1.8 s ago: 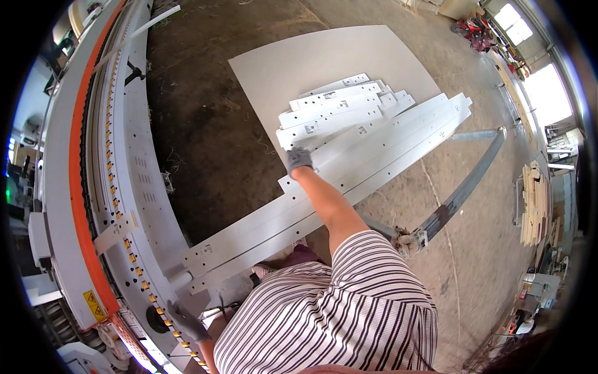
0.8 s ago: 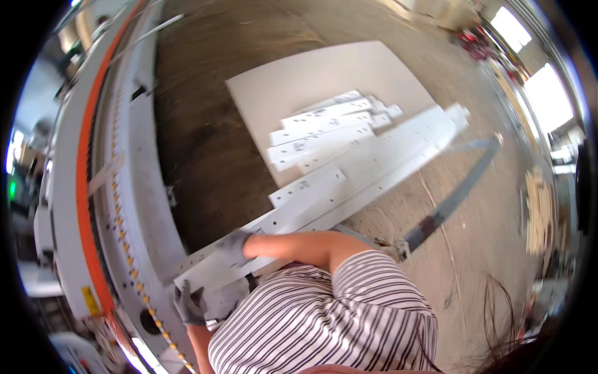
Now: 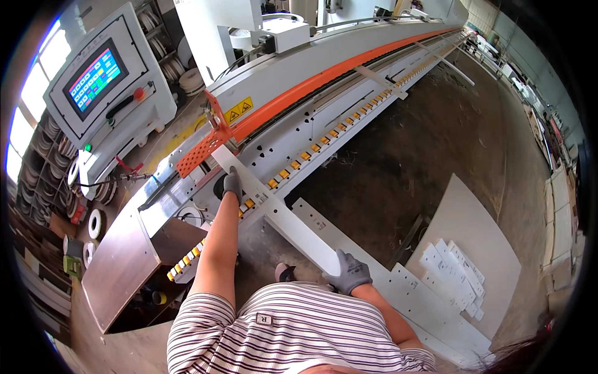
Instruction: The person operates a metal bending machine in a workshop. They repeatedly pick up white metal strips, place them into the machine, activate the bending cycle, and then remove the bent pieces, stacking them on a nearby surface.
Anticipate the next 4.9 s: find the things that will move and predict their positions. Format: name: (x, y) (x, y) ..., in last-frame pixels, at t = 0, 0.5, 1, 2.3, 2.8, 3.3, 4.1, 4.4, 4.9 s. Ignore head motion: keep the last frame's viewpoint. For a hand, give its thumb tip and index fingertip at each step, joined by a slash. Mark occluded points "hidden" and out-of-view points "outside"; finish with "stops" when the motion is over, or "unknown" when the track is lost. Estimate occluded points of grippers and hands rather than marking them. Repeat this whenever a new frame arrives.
long white strip: (276, 210) (267, 201) (296, 189) (420, 48) stops
white strip with holes: hidden hidden hidden (462, 265) (457, 278) (403, 240) (236, 195) (230, 188) (229, 183)
white strip with holes: hidden hidden hidden hidden (423, 283) (374, 244) (373, 258) (368, 258) (369, 240)
left hand: (231, 166)/(241, 172) (229, 164)/(234, 174) (252, 145)/(256, 158) (216, 233)/(211, 220) (269, 233)/(269, 225) (342, 242)/(340, 236) (227, 181)/(234, 179) (223, 174)/(232, 175) (218, 170)/(228, 173)
right hand: (327, 276)/(341, 250) (320, 275)/(334, 248) (343, 249)/(353, 223) (417, 252)/(419, 244) (387, 260)/(394, 246) (364, 225)/(376, 217) (379, 232)/(394, 230) (373, 234)/(385, 232) (361, 233)/(375, 222)

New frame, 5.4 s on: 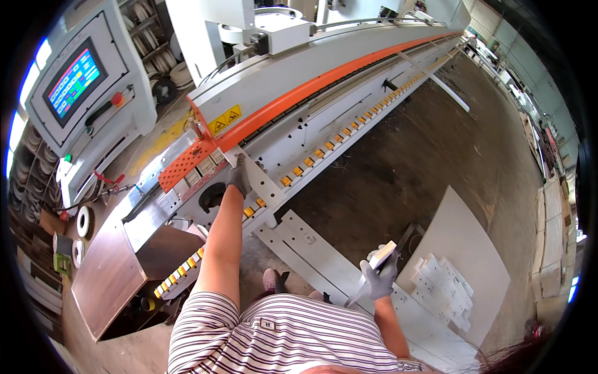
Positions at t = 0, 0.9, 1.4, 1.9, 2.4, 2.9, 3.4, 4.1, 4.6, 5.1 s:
white strip with holes: (254, 178) (359, 94) (359, 94) (359, 94) (359, 94) (359, 94) (359, 94) (359, 94) hidden hidden
white strip with holes: (371, 274) (300, 302) (229, 271) (221, 256) (232, 229) (266, 187) (405, 65) stops
left hand: (239, 154)/(250, 159) (298, 239)/(300, 233) (227, 184)/(231, 186) (217, 174)/(224, 180) (221, 171)/(230, 177) (260, 144)/(262, 150) (279, 197)/(273, 190) (254, 188)/(250, 177) (232, 184)/(227, 173) (234, 185)/(231, 170)
right hand: (361, 265)/(380, 250) (297, 252)/(313, 223) (304, 266)/(303, 255) (300, 254)/(283, 254) (317, 245)/(292, 247) (359, 212)/(334, 211) (349, 292)/(342, 294) (409, 279)/(418, 277) (441, 271)/(444, 263) (432, 278)/(440, 266)

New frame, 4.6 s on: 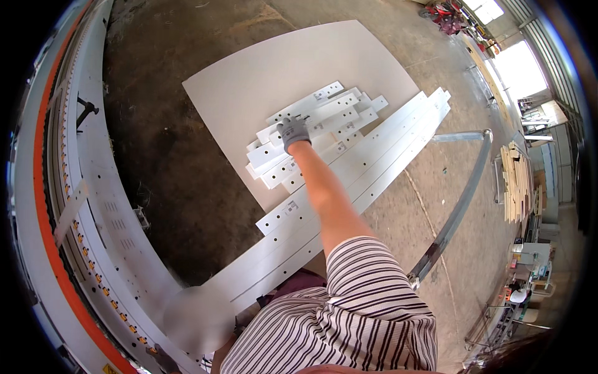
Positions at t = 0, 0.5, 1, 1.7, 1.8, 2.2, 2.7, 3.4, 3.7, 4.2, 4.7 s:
white strip with holes: (310, 127) (312, 131) (297, 143) (168, 340) (171, 349) (180, 347) (176, 348) (165, 318) (144, 275) (54, 153) (54, 153)
white strip with holes: hidden hidden (310, 152) (189, 303) (188, 299) (224, 307) (217, 318) (210, 305) (193, 269) (168, 315) (178, 324)
left hand: (157, 345)/(149, 345) (157, 347)/(146, 347) (165, 344)/(156, 341) (182, 350)/(180, 341) (172, 361)/(170, 352) (161, 370)/(159, 360) (156, 366)/(155, 357) (142, 351)/(144, 343) (122, 326)/(129, 322) (196, 337)/(180, 330) (164, 363)/(165, 357)
right hand: (288, 136)/(282, 126) (292, 152)/(282, 134) (287, 177)/(275, 161) (183, 363)/(166, 343) (187, 350)/(172, 341) (224, 351)/(206, 339) (220, 361)/(203, 345) (204, 344)/(190, 334) (184, 314)/(162, 299) outside/(165, 364) (218, 343)/(205, 327)

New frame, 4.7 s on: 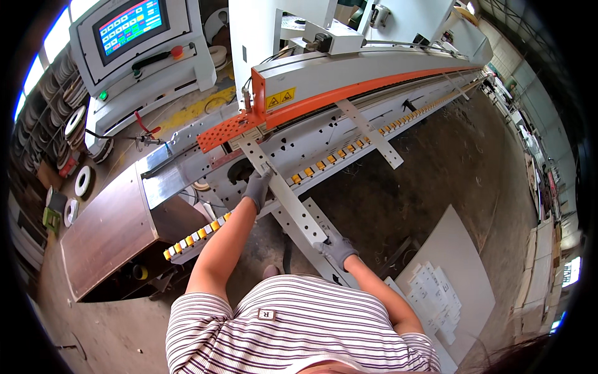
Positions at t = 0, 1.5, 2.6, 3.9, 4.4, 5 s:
white strip with holes: (283, 194) (294, 171) (406, 91) stops
white strip with holes: hidden hidden (465, 296) (474, 237) (387, 195) (247, 170)
short white strip with holes: hidden hidden hidden (408, 262) (356, 217) (354, 234)
left hand: (270, 168)/(273, 172) (269, 139)/(279, 146) (239, 167)/(237, 152) (286, 184)/(290, 160) (316, 199)/(321, 198) (228, 156)/(241, 159)
right hand: (314, 244)/(321, 233) (334, 186)/(320, 186) (427, 306)/(436, 297) (405, 258)/(414, 253) (353, 208)/(358, 203) (353, 224)/(363, 218)

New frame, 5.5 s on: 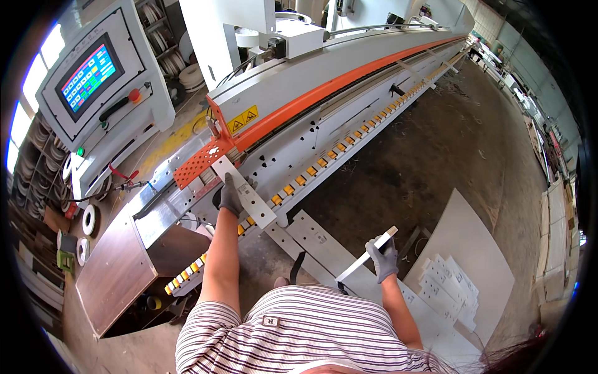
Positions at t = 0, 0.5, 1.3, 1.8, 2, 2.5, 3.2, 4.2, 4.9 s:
white strip with holes: (244, 192) (278, 173) (428, 66) stops
short white strip with holes: (366, 254) (378, 257) (259, 213) (227, 200) (225, 195) (244, 175) (394, 106) stops
white strip with holes: hidden hidden hidden hidden hidden hidden (450, 281) (458, 283) (483, 267)
white strip with holes: hidden hidden hidden hidden hidden hidden (445, 293) (448, 291) (473, 267)
left hand: (226, 174)/(241, 175) (255, 149)/(270, 152) (263, 204)/(275, 204) (229, 186)/(240, 187) (227, 180)/(237, 183) (240, 166)/(249, 169) (269, 151)/(267, 155) (250, 206)/(243, 181) (345, 248)/(350, 222)
right hand: (367, 246)/(377, 240) (375, 249)/(387, 244) (332, 246)/(335, 239) (341, 256)/(341, 254) (341, 254)/(339, 253) (346, 249)/(344, 248) (378, 274)/(379, 274) (423, 272)/(426, 264) (434, 253)/(449, 236)

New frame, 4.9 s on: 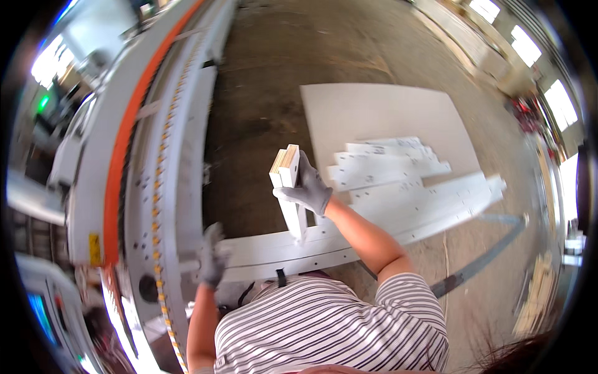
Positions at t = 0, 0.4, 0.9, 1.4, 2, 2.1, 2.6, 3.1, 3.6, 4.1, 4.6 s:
white strip with holes: (286, 194) (152, 294) (147, 307) (148, 297) (148, 253) (151, 244) (107, 236) stops
white strip with holes: (297, 189) (170, 280) (208, 278) (217, 270) (228, 246) (229, 247) (197, 252) (155, 303) (142, 302) (137, 299) (141, 257)
left hand: (226, 252)/(208, 231) (189, 263)/(188, 251) (137, 287)/(143, 278) (135, 282)/(143, 274) (132, 245)/(142, 236) (130, 237)/(141, 229) (246, 258)/(233, 240) (147, 281)/(152, 278) (135, 277)/(146, 273) (135, 278)/(148, 274) (137, 241)/(144, 245)
right hand: (277, 193)/(285, 159) (192, 248)/(193, 226) (220, 243)/(224, 223) (232, 236)/(237, 219) (247, 221)/(253, 203) (249, 227)/(256, 208) (202, 247)/(214, 218) (216, 293)/(212, 273) (178, 284)/(176, 286) (174, 278)/(174, 291) (174, 231)/(170, 249)

